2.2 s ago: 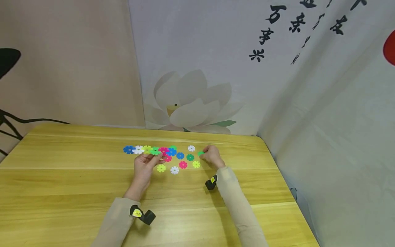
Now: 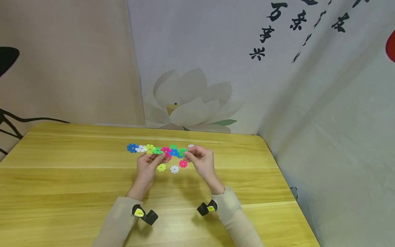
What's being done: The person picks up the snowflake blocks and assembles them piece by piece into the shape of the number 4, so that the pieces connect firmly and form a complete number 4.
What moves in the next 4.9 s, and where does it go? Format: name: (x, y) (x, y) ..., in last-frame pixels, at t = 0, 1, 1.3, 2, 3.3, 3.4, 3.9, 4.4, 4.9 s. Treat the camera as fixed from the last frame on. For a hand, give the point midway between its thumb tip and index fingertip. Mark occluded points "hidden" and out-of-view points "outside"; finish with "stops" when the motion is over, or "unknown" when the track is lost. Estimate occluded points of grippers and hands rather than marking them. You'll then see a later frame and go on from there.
multicolored snowflake block chain: (156, 150) (156, 143) (160, 140) (173, 129) (171, 129) (171, 130) (175, 132) stops
light green snowflake block: (182, 152) (177, 154) (177, 155) (175, 150) (162, 149) stops
left hand: (161, 153) (158, 150) (160, 147) (167, 149) (156, 148) stops
right hand: (181, 153) (175, 157) (175, 158) (173, 152) (185, 157) (186, 158) (191, 158) (191, 162) (192, 162)

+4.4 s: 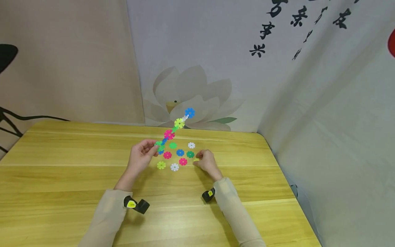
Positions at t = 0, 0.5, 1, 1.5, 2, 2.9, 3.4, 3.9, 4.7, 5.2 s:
multicolored snowflake block chain: (174, 130) (174, 130) (175, 131) (176, 132) (178, 135) (182, 144) (183, 146) (182, 147) (181, 143) (178, 137)
light green snowflake block: (160, 146) (159, 146) (160, 147) (161, 147) (163, 149) (163, 152) (164, 154) (163, 155) (162, 152) (159, 148)
yellow snowflake block: (196, 161) (197, 160) (198, 160) (191, 158) (175, 155) (172, 156) (172, 158) (170, 159) (169, 155) (168, 150)
left hand: (155, 145) (154, 146) (155, 147) (156, 147) (157, 149) (159, 151) (159, 153) (158, 154) (157, 152) (154, 147)
right hand: (191, 160) (192, 160) (195, 162) (189, 158) (173, 158) (172, 157) (171, 158) (169, 159) (172, 155) (186, 148)

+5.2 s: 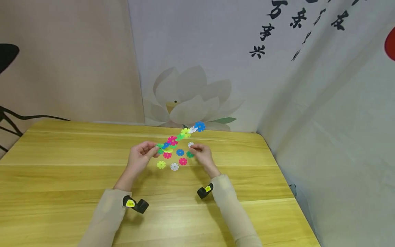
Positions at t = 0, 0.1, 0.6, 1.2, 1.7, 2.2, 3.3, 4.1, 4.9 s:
multicolored snowflake block chain: (179, 137) (179, 137) (179, 137) (177, 137) (179, 138) (179, 139) (178, 139) (172, 133) (172, 134)
dark green snowflake block: (190, 154) (190, 154) (190, 154) (191, 155) (182, 153) (178, 152) (174, 152) (170, 146) (169, 146)
right hand: (186, 148) (187, 149) (187, 154) (189, 154) (181, 153) (178, 152) (174, 153) (191, 144) (188, 145)

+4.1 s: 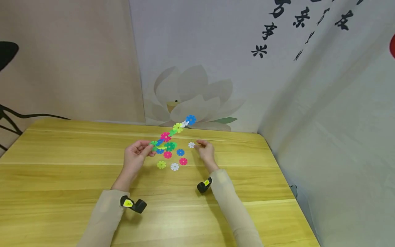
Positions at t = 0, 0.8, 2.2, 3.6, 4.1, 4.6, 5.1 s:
multicolored snowflake block chain: (172, 133) (172, 133) (173, 136) (175, 141) (176, 142) (178, 144) (172, 142)
yellow snowflake block: (162, 147) (161, 147) (164, 150) (164, 153) stops
dark green snowflake block: (170, 146) (169, 146) (172, 148) (172, 151) stops
white snowflake block: (191, 145) (192, 145) (180, 150) (180, 154) (179, 155) (180, 157) (179, 154)
left hand: (149, 144) (148, 144) (151, 147) (152, 148) (153, 149) stops
right hand: (192, 143) (189, 145) (179, 152) (179, 154) (178, 156) (178, 156) (177, 152)

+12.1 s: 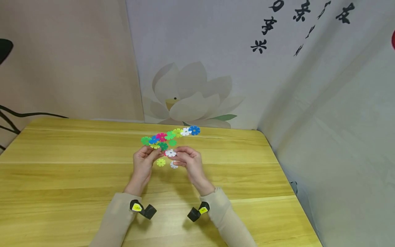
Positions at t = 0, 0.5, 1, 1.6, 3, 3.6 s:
multicolored snowflake block chain: (170, 136) (171, 136) (171, 137) (172, 140) (158, 128) (157, 127)
white snowflake block: (171, 153) (171, 150) (173, 150) (171, 153) (167, 142) (166, 141)
right hand: (172, 151) (171, 151) (172, 150) (171, 153) (178, 155) (179, 159)

